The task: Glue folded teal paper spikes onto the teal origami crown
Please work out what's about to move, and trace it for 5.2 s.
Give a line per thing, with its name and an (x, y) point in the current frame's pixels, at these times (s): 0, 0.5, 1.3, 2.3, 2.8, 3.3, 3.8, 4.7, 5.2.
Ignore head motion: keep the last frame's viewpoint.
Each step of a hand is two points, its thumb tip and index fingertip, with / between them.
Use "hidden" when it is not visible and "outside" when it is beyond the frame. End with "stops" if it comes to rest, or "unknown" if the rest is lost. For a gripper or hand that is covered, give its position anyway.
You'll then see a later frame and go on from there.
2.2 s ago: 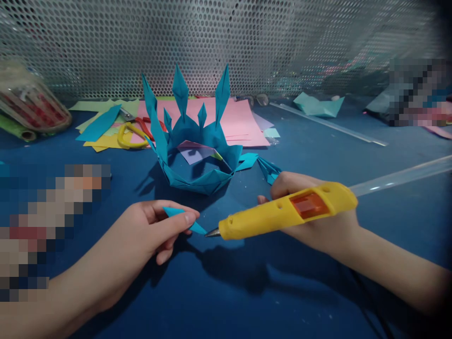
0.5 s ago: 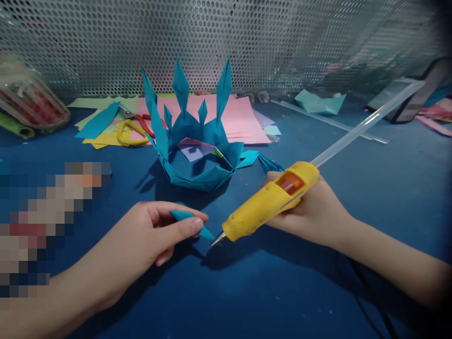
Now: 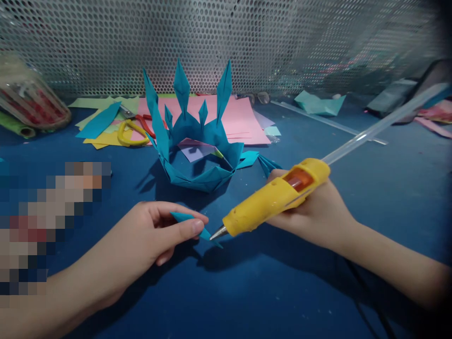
yellow hot glue gun: (278, 197) (272, 196) hidden (333, 145) (352, 138) stops
folded teal paper spike: (197, 228) (199, 230) (201, 229) (203, 224) (197, 235) (189, 153) (189, 167) stops
left hand: (208, 223)/(205, 229) (210, 225)/(208, 227) (213, 226)/(210, 226) (205, 219)/(188, 211) (190, 232)/(197, 246) (204, 239)/(199, 202) (202, 237)/(191, 195) (197, 234)/(192, 196) (195, 233)/(191, 195)

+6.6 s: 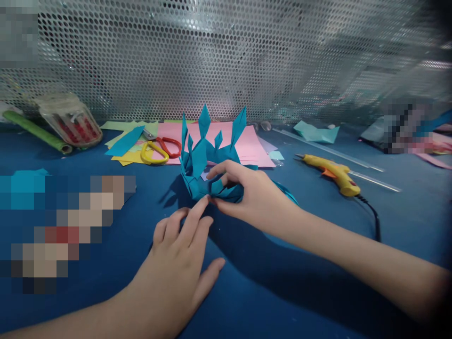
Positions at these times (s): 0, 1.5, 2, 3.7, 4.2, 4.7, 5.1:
teal origami crown: (211, 176) (208, 186) (207, 188) (207, 179) (217, 180) (222, 179) (221, 179)
folded teal paper spike: (290, 197) (290, 197) (290, 197) (290, 197) (290, 197) (288, 190) (297, 191)
left hand: (209, 247)/(208, 224) (194, 208)/(183, 230) (197, 212)/(191, 233) (193, 201)/(182, 194) (182, 175)/(172, 165) (207, 224)/(225, 217) (209, 231)/(234, 226)
right hand: (216, 199)/(207, 182) (227, 216)/(218, 195) (220, 198)/(209, 146) unknown

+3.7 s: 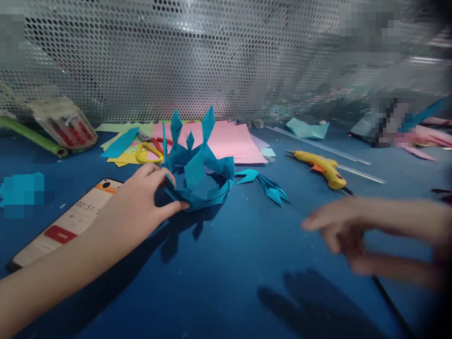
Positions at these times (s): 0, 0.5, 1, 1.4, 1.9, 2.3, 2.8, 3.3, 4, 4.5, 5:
yellow hot glue gun: (320, 166) (320, 166) (320, 166) (320, 166) (320, 166) (320, 166) (323, 163) (339, 134) (281, 194) (273, 204) (273, 207)
teal origami crown: (199, 177) (208, 178) (211, 177) (211, 177) (204, 174) stops
folded teal paper spike: (272, 192) (272, 192) (273, 186) (280, 187) (276, 196) (245, 243) (227, 231) (231, 233) (225, 232) (223, 234) (222, 235)
left hand: (186, 198)/(175, 193) (174, 175)/(165, 165) (197, 219)/(214, 212) (200, 226)/(223, 220) (203, 226)/(218, 225) (231, 258)/(233, 256) (211, 251)/(212, 239) (220, 242)/(217, 238) (217, 239)/(206, 228) stops

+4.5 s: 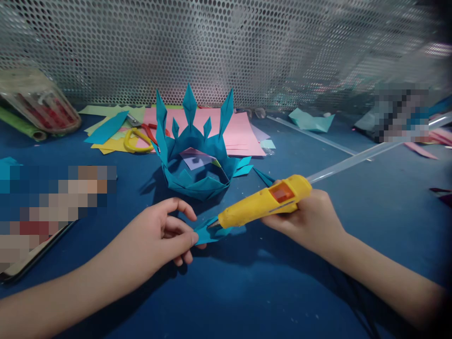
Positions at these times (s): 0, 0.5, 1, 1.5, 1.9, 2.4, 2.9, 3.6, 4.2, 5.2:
yellow hot glue gun: (268, 201) (268, 204) (271, 207) (276, 219) (277, 224) (278, 228) (280, 227) (281, 227) (283, 230) (286, 235)
right hand: (267, 202)/(270, 208) (262, 201)/(268, 207) (258, 205)/(275, 212) (255, 207)/(281, 217) (259, 207)/(285, 220) (260, 205)/(284, 220) (263, 204)/(284, 219) (259, 209)/(286, 219) (255, 213)/(288, 219) (255, 212)/(286, 222)

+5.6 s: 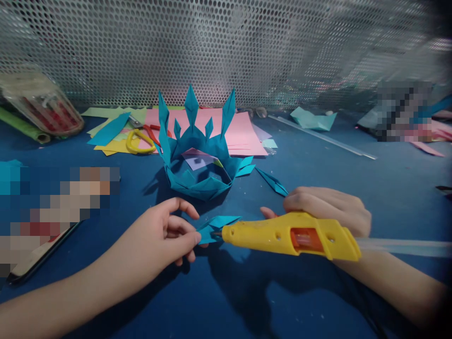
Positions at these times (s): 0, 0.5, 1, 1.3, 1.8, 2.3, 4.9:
yellow hot glue gun: (292, 235) (292, 234) (294, 234) (295, 236) (301, 246) (294, 255) (321, 161)
left hand: (205, 237)/(195, 222) (205, 237)/(197, 222) (204, 237)/(196, 222) (205, 236)/(196, 222) (204, 238)/(196, 222) (203, 237)/(196, 220) (204, 243)/(204, 228)
right hand: (260, 213)/(290, 222) (259, 212)/(289, 220) (261, 208)/(290, 215) (262, 208)/(289, 212) (261, 213)/(290, 220) (259, 216)/(282, 226) (315, 159)/(342, 170)

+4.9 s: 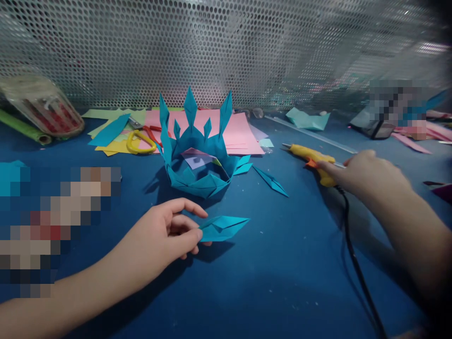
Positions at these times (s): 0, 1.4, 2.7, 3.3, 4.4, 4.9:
folded teal paper spike: (220, 228) (230, 227) (235, 241) (231, 244) (237, 251) (235, 232)
left hand: (205, 236)/(205, 222) (215, 239)/(211, 214) (220, 254)/(216, 250) (214, 255)/(210, 260) (216, 252)/(208, 270) (210, 238)/(206, 265)
right hand: (309, 157)/(335, 167) (227, 241)/(226, 217) (229, 259)/(226, 247) (219, 262)/(213, 245) (224, 258)/(229, 263) (227, 234)/(220, 234)

